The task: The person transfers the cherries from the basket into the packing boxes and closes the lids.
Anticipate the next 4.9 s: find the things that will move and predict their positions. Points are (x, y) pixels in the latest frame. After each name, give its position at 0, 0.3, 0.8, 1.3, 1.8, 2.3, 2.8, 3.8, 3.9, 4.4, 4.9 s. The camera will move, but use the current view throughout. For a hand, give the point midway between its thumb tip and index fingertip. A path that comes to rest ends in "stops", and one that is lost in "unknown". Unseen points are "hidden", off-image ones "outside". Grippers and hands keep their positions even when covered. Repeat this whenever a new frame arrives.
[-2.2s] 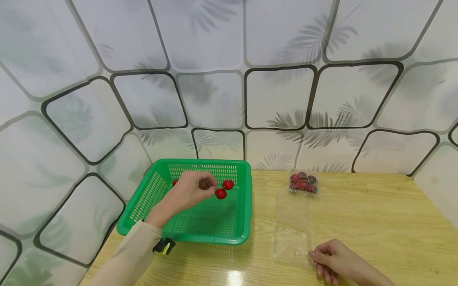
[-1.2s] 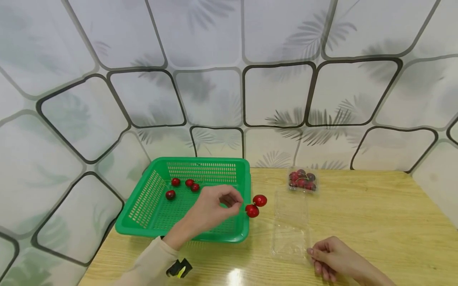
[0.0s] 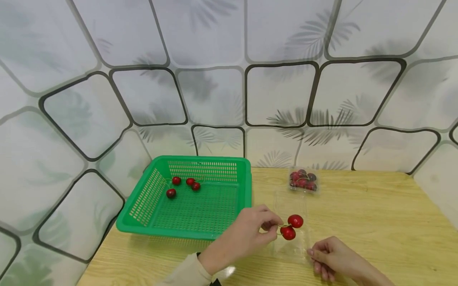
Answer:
pair of red cherries: (291, 227) (299, 231) (302, 244) (301, 246) (300, 243) stops
left hand: (278, 227) (286, 234) (294, 245) (292, 245) (292, 245) (283, 247) (284, 246) (280, 252) (275, 250) (256, 227) (229, 188)

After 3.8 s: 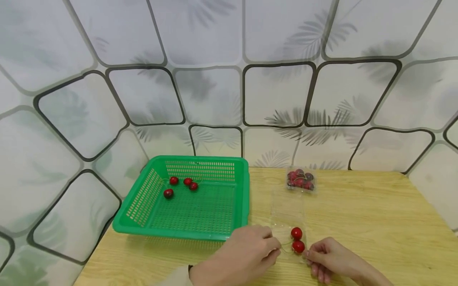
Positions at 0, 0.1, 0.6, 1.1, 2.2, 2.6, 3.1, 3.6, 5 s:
pair of red cherries: (190, 184) (190, 184) (190, 184) (190, 184) (190, 184) (190, 184) (193, 187) (196, 190) (202, 190)
left hand: (278, 252) (272, 250) (254, 227) (227, 188) (200, 183) (198, 184) (199, 188) (203, 187) (197, 182)

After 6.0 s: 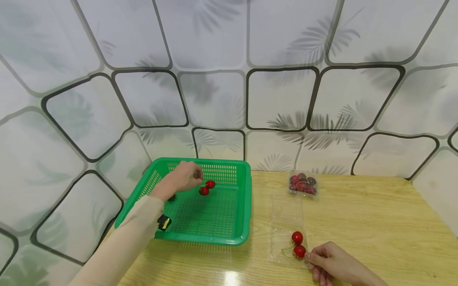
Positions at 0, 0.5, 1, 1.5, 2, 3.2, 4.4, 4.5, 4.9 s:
pair of red cherries: (208, 188) (207, 187) (219, 188) (230, 196) (239, 200) (261, 216) (274, 228) (275, 229) (279, 233)
left hand: (201, 180) (202, 181) (212, 185) (223, 191) (233, 199) (251, 215) (266, 228) (267, 229) (270, 234)

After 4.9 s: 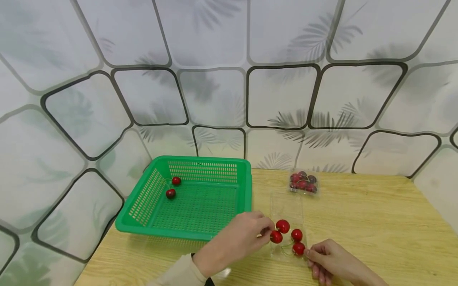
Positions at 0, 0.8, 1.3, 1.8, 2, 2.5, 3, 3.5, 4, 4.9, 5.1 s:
pair of red cherries: (279, 231) (287, 248) (285, 246) (283, 242) (283, 241) (285, 243) stops
left hand: (270, 233) (278, 242) (276, 242) (275, 239) (274, 238) (277, 242) (277, 243) (277, 244) (275, 242) (288, 270) (283, 270)

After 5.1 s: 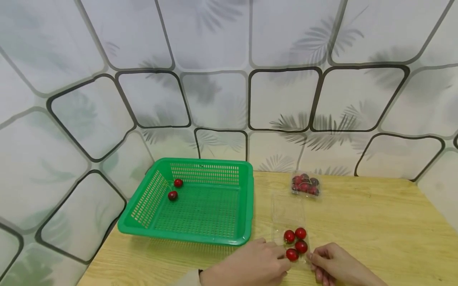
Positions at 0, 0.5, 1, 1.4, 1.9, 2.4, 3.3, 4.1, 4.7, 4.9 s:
left hand: (285, 273) (271, 256) (252, 235) (240, 222) (222, 199) (202, 174) (175, 190) (173, 190) (177, 179) (177, 178)

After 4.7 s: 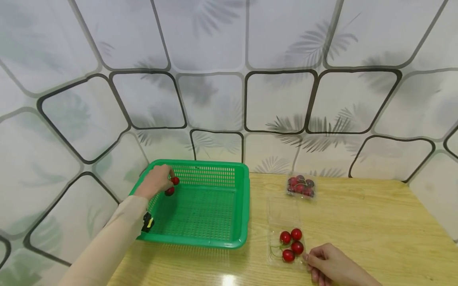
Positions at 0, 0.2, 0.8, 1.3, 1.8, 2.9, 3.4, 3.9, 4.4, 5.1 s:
pair of cherries, one red and one dark red: (172, 186) (173, 185) (179, 191) (177, 194) (176, 193) (185, 193) (190, 191) (188, 198) (191, 205) (203, 207)
left hand: (172, 180) (172, 180) (177, 179) (178, 183) (175, 185) (181, 183) (187, 179) (186, 184) (189, 190) (201, 194)

